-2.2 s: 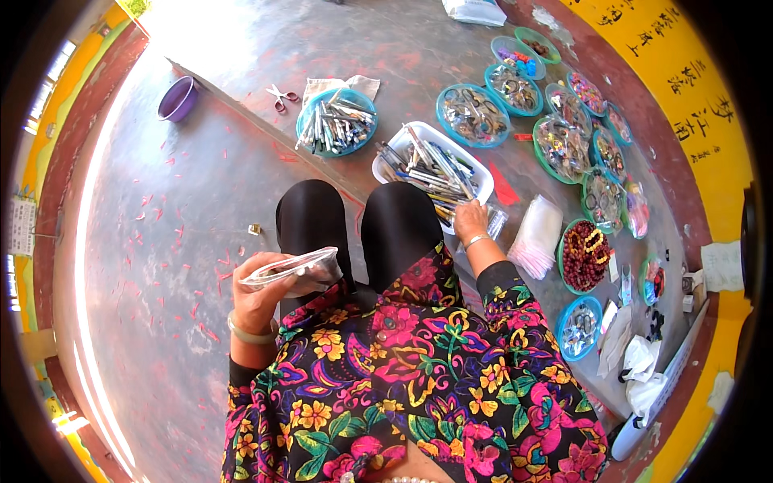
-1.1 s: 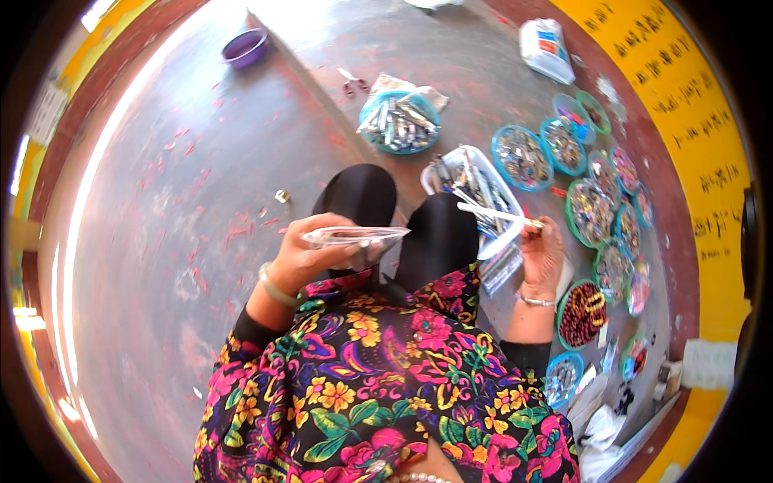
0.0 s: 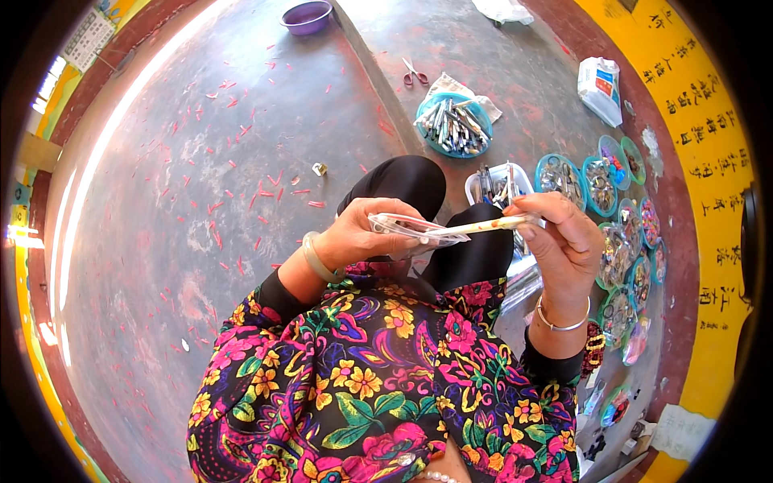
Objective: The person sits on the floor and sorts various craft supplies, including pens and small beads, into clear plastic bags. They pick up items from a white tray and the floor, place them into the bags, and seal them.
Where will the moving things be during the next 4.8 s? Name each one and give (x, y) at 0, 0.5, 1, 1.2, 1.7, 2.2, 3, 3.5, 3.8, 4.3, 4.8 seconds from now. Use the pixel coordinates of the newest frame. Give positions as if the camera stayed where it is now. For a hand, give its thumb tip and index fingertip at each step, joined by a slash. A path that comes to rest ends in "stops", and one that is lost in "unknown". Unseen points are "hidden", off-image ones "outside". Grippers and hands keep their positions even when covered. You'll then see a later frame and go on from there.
clear plastic bag of pens: (417, 237) (410, 234) (406, 232) (407, 231) (407, 232) (411, 230) (406, 231) (407, 230) (406, 234) (390, 220) (401, 226)
white pen with yellow markings: (481, 226) (435, 225) hidden hidden hidden hidden hidden hidden hidden hidden hidden
left hand: (412, 244)/(423, 221) (410, 243)/(422, 221) (409, 242)/(421, 219) (410, 239)/(421, 216) (411, 240)/(422, 218) (412, 239)/(424, 214) (407, 241)/(422, 214) (409, 238)/(423, 213) (408, 238)/(418, 212) (378, 219)/(389, 202) (392, 226)/(400, 210)
right hand: (517, 224)/(521, 202) (451, 227)/(451, 211) (445, 233)/(438, 213) (446, 231)/(442, 215) (446, 226)/(447, 216) (455, 220)/(458, 206) (445, 221)/(434, 217) (444, 222)/(443, 213) (434, 221)/(435, 215) (541, 215)/(541, 207) (506, 254)/(509, 248)

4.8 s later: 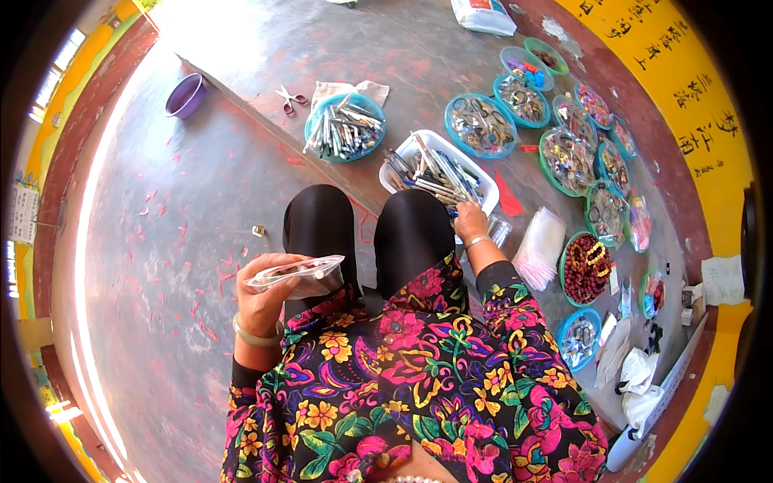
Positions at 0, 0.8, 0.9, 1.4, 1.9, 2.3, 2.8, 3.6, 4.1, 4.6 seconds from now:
blue pen: hidden (478, 208) (478, 212) (482, 223) (479, 217) (467, 209) (330, 237) (306, 261) hidden hidden
left hand: (293, 281)/(294, 262) (298, 280)/(301, 260) (298, 281)/(301, 259) (298, 281)/(300, 258) (299, 280)/(301, 257) (305, 280)/(307, 256) (313, 287)/(315, 253) (311, 284)/(313, 251) (311, 282)/(310, 249) (308, 281)/(305, 250)
right hand: (459, 217)/(460, 210) (483, 210)/(474, 198) (487, 209)/(477, 195) (482, 215)/(474, 195) (493, 206)/(490, 187) (496, 189)/(503, 161) (359, 220)/(358, 174) (315, 252)/(304, 233) (317, 267)/(313, 259) (320, 292)/(315, 267)

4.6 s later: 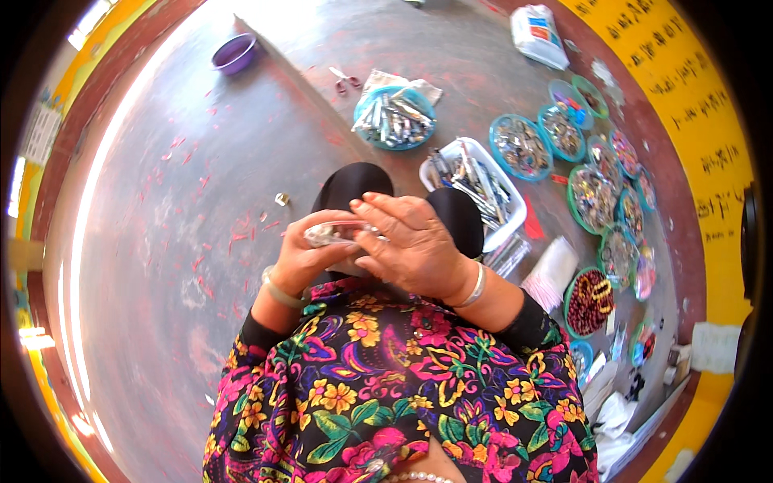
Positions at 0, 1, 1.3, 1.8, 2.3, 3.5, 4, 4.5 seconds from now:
clear plastic bag of pens: (341, 240) (346, 242) (347, 239) (351, 242) (362, 250) (358, 249) (358, 248) (346, 247)
white pen: hidden hidden hidden (471, 191) (500, 198) (400, 228) (362, 234) hidden
left hand: (350, 249)/(353, 218) (338, 247)/(339, 223) (342, 243)/(342, 221) (345, 245)/(347, 223) (355, 255)/(359, 229) stops
right hand: (365, 260)/(368, 233) (469, 183)/(472, 179) (469, 180)/(475, 173) (481, 203)/(483, 199) (529, 212)/(526, 207) (453, 196)/(447, 188) (367, 220)/(373, 212) (372, 240)/(367, 225)

